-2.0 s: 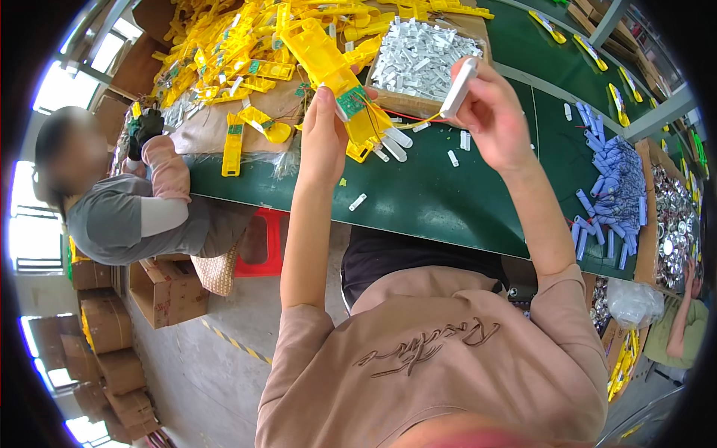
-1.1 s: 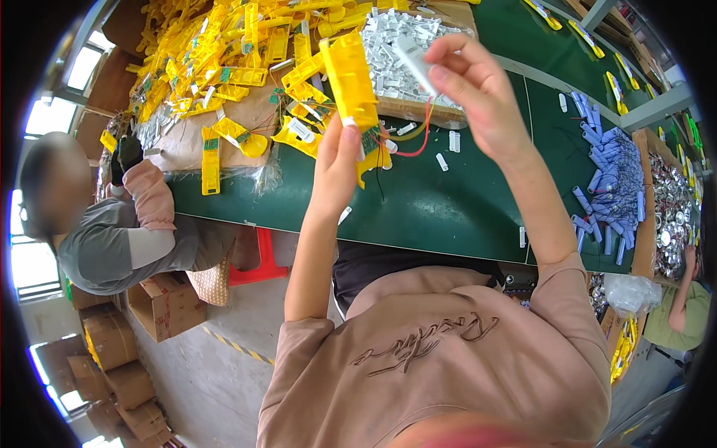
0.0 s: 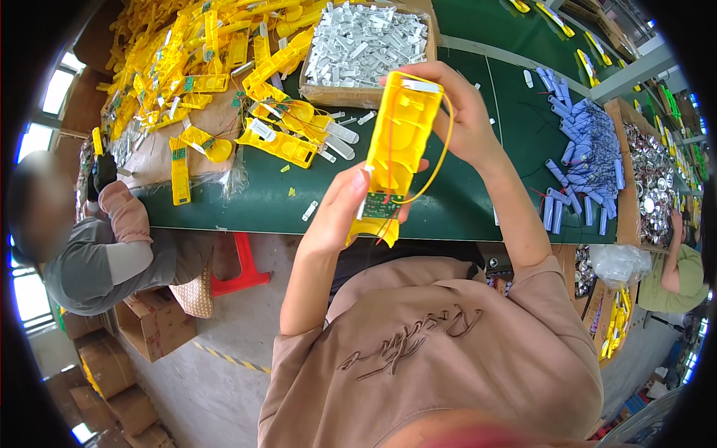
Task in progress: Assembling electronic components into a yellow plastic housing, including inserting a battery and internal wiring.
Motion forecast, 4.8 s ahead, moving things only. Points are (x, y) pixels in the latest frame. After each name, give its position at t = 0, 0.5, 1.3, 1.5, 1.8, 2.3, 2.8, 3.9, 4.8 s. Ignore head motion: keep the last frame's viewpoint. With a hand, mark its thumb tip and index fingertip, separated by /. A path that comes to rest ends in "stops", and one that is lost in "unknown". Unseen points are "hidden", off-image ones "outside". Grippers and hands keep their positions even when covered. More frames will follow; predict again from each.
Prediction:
yellow plastic housing: (397, 151) (377, 152) (335, 124) (326, 123) (311, 113) (313, 78) (336, 80) (378, 104) (364, 125)
left hand: (360, 168)/(413, 164) (337, 169)/(385, 159) (330, 152)/(309, 121) (323, 153)/(318, 124) (307, 134)/(306, 111) (326, 94)/(311, 74) (342, 97)/(340, 79) (387, 129)/(381, 95) (381, 151)/(363, 117)
right hand: (422, 98)/(396, 80) (393, 140)/(376, 90) (352, 132)/(358, 125) (340, 130)/(351, 129) (334, 128)/(345, 129) (340, 109)/(348, 109) (417, 117)/(421, 84) (539, 97)/(544, 94) (366, 102)/(385, 112)

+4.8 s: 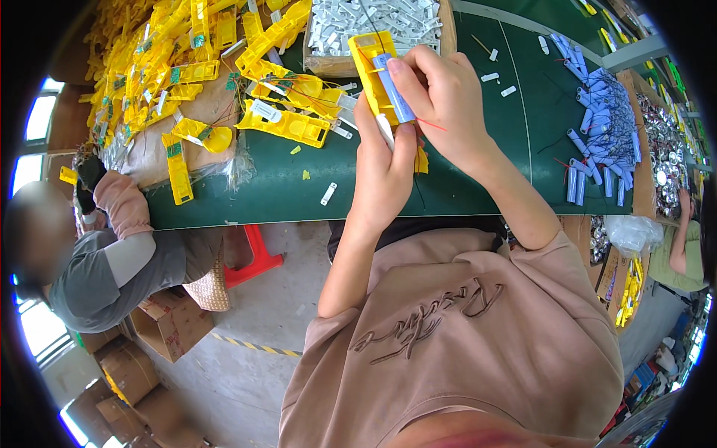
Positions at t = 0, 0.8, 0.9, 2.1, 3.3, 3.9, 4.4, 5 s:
yellow plastic housing: (383, 95) (377, 101) (374, 102) (343, 116) (387, 122) (389, 130) (382, 132) (376, 131)
blue cylindrical battery: (394, 88) (387, 89) (384, 89) (339, 103) (395, 116) (395, 119) (386, 120) (381, 120)
small white plastic clip: hidden hidden hidden (386, 15) (395, 53) (383, 61) (376, 61) (370, 62)
left hand: (405, 123)/(381, 86) (397, 122)/(374, 89) (396, 122)/(373, 89) (346, 125)/(337, 98) (404, 158)/(376, 107) (401, 159)/(384, 114) (393, 161)/(381, 114) (391, 156)/(372, 114)
right hand: (388, 70)/(408, 80) (379, 74)/(400, 86) (378, 75)/(399, 87) (380, 20)/(383, 17) (411, 58)/(415, 51) (392, 63)/(378, 59) (387, 62)/(375, 60) (384, 61)/(411, 64)

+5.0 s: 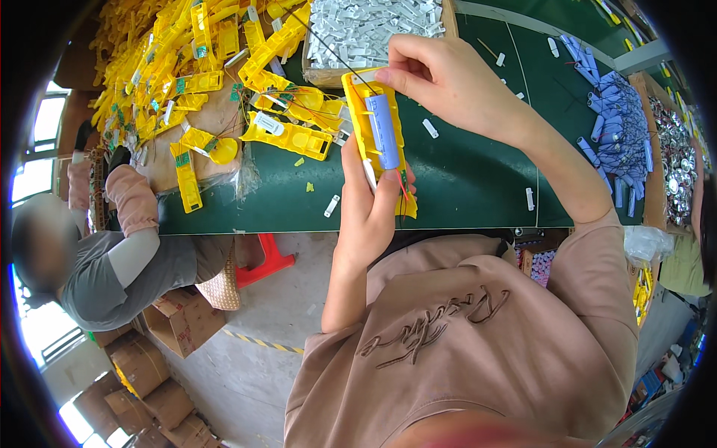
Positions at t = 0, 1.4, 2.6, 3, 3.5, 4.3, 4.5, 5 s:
yellow plastic housing: (378, 142) (391, 111) (585, 19) (604, 30) stops
blue cylindrical battery: (382, 132) (390, 99) (580, 8) (602, 26) stops
small white plastic clip: (364, 77) (380, 49) hidden hidden hidden hidden hidden hidden
yellow plastic housing: hidden hidden (198, 41) (188, 22) outside (109, 198) (111, 194) (165, 147)
white wired module: hidden hidden hidden hidden (352, 109) (368, 102) (417, 69) outside
left hand: (389, 172)/(371, 128) (398, 138)/(365, 88) (212, 73)/(185, 73) (201, 41)/(178, 49) outside (92, 213)/(105, 130) (102, 205)/(106, 135) (143, 165)/(179, 115)
right hand: (379, 77)/(408, 77) (398, 43)/(375, 58) (576, 22)/(580, 17) (586, 6)/(592, 2) (316, 40)/(278, 19) (345, 135)/(325, 128) (378, 79)/(343, 64) outside

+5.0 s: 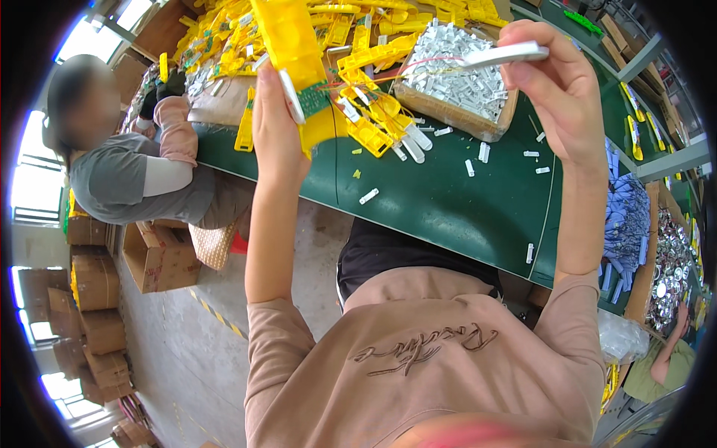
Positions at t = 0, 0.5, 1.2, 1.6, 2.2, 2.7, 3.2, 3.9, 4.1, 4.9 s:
yellow plastic housing: (298, 65) (398, 79) (434, 131) (441, 133) (405, 111) (420, 107) (407, 83) (400, 69) (397, 68) (455, 107)
white wired module: (505, 54) (442, 61) (472, 85) (458, 74) hidden hidden hidden hidden hidden hidden
left hand: (260, 70)/(302, 57) (375, 100)/(386, 79) (395, 123)/(425, 126) (391, 124)/(435, 131) (372, 105)/(417, 114) (390, 108)/(409, 93) (392, 100)/(392, 76) (390, 90)/(385, 67) (399, 94)/(389, 67) (445, 128)/(440, 92)
right hand: (512, 65)/(499, 39) (446, 44)/(426, 19) (482, 66)/(443, 54) (445, 86)/(439, 60) (432, 104)/(412, 103) (424, 96)/(412, 102) (424, 106)/(438, 109) (414, 112)/(428, 115) (411, 117)/(423, 117) (565, 167)/(566, 159)

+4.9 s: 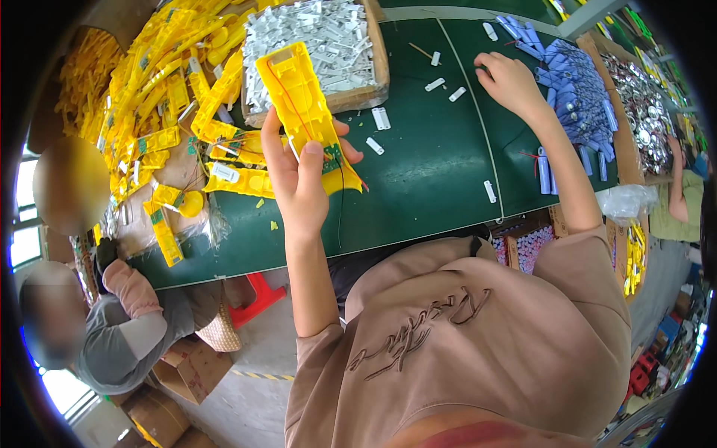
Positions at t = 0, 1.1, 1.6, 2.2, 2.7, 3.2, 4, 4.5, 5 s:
yellow plastic housing: (305, 112) (327, 115) (350, 116) (339, 123) (340, 132) (340, 145) (286, 152) (288, 159) (331, 182)
blue cylindrical battery: hidden hidden (382, 117) (353, 117) (349, 121) (337, 122) (279, 141) (284, 149) (336, 184)
small white plastic clip: hidden hidden hidden hidden hidden hidden hidden (321, 61) (312, 123)
left hand: (311, 140)/(285, 100) (329, 143)/(317, 104) (368, 150)/(334, 100) (369, 153)/(334, 111) (361, 152)/(342, 119) (356, 160)/(331, 118) (303, 167)/(285, 140) (311, 178)/(283, 144) (359, 226)/(308, 175)
right hand: (480, 70)/(475, 61) (538, 75)/(534, 63) (395, 86)/(376, 69) (344, 92)/(337, 79) (331, 100)/(312, 72) (333, 112)/(288, 75) (353, 46)/(356, 39) (333, 63)/(320, 57) (337, 119)/(328, 107)

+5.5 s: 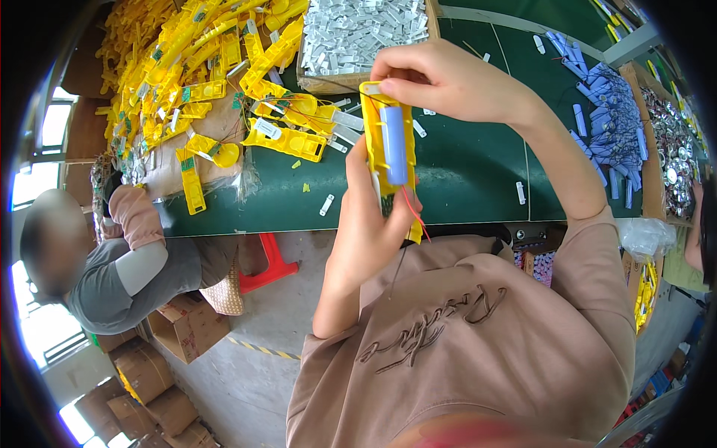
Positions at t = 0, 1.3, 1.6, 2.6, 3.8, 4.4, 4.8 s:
yellow plastic housing: (390, 155) (578, 25) (592, 36) (589, 24) stops
blue cylindrical battery: (394, 146) (577, 16) (591, 30) (589, 19) stops
yellow plastic housing: hidden (255, 40) (244, 40) (252, 56) (198, 155) (255, 133) (270, 132)
white wired module: hidden hidden hidden hidden (389, 33) (247, 34) (272, 54)
left hand: (397, 185)/(374, 133) (247, 67)/(232, 67) (254, 56)/(234, 68) (216, 98)/(218, 89) (227, 171)/(198, 134) (247, 171)/(265, 117) (258, 154)/(277, 116)
right hand: (380, 88)/(381, 88) (568, 8)/(568, 11) (586, 21)/(587, 28) outside (364, 55)/(354, 35) outside/(206, 5) (281, 35)/(252, 30)

